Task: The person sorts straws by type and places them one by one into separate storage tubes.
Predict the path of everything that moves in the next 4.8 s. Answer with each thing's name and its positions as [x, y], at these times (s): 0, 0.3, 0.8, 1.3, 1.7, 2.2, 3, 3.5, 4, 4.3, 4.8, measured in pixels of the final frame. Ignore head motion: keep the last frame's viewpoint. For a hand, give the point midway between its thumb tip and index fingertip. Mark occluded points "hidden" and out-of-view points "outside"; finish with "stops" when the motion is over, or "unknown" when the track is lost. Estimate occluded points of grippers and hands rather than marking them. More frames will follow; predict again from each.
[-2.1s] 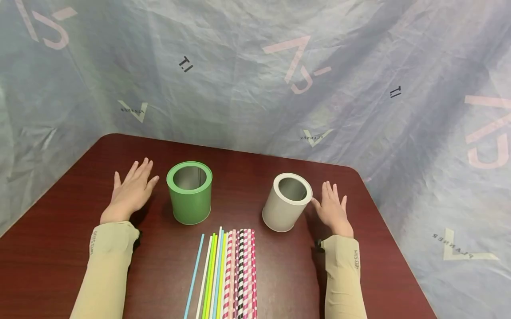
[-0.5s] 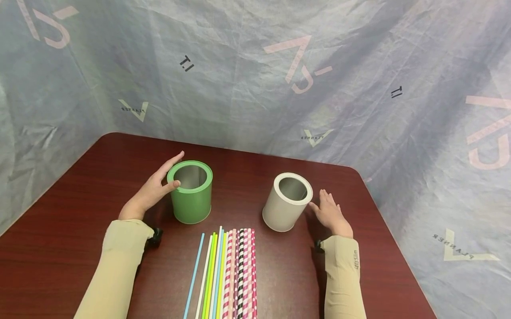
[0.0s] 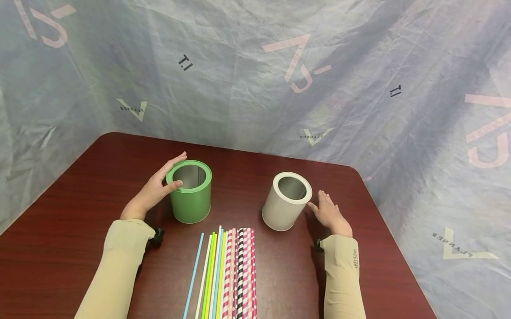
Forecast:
left hand: [185, 169] [184, 169] [183, 169] [183, 164] [181, 159] [179, 159] [192, 192] [210, 208] [222, 218] [225, 226] [228, 240]
right hand: [315, 197] [313, 192] [307, 180] [298, 186] stops

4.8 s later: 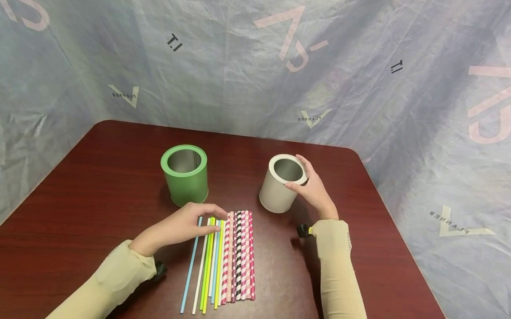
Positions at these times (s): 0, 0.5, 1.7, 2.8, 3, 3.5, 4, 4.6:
red and white striped paper straw: [226, 257] [226, 257] [226, 257] [226, 257] [224, 257] [223, 257] [235, 252] [243, 232]
left hand: [224, 225] [226, 235] [227, 241] [224, 248] [223, 249] [224, 250] [231, 246] [238, 237]

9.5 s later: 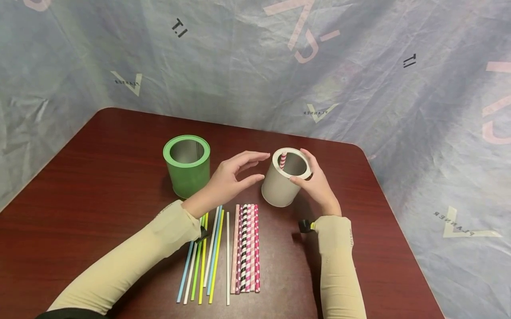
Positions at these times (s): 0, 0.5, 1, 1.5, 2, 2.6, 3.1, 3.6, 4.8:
pale pink paper straw: [236, 248] [236, 248] [236, 248] [236, 248] [236, 248] [236, 248] [236, 248] [234, 248] [256, 232]
left hand: [267, 167] [259, 187] [253, 204] [246, 213] [239, 226] [238, 235] [239, 235] [233, 237] [247, 227]

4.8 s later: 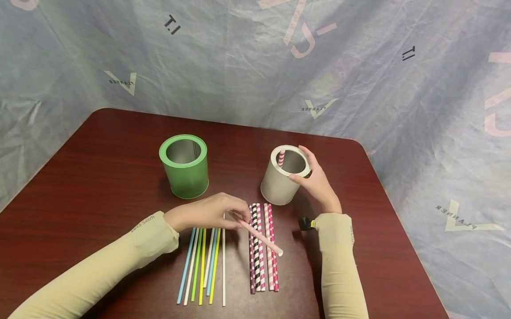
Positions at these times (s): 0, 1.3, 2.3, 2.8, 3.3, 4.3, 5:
pale pink paper straw: [254, 232] [268, 158] [278, 140] [278, 145] [278, 149] [279, 164] [280, 164]
left hand: [245, 227] [270, 166] [286, 146] [285, 153] [285, 156] [286, 155] [275, 175]

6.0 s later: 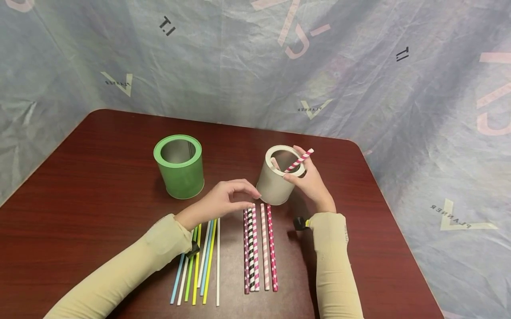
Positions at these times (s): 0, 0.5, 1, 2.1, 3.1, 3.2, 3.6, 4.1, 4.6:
purple polka-dot paper straw: [246, 248] [246, 248] [246, 248] [243, 252] [250, 251] [253, 249] [260, 241] [262, 228] [260, 206]
left hand: [257, 203] [252, 222] [250, 236] [246, 243] [246, 242] [248, 240] [254, 237] [255, 229] [258, 212]

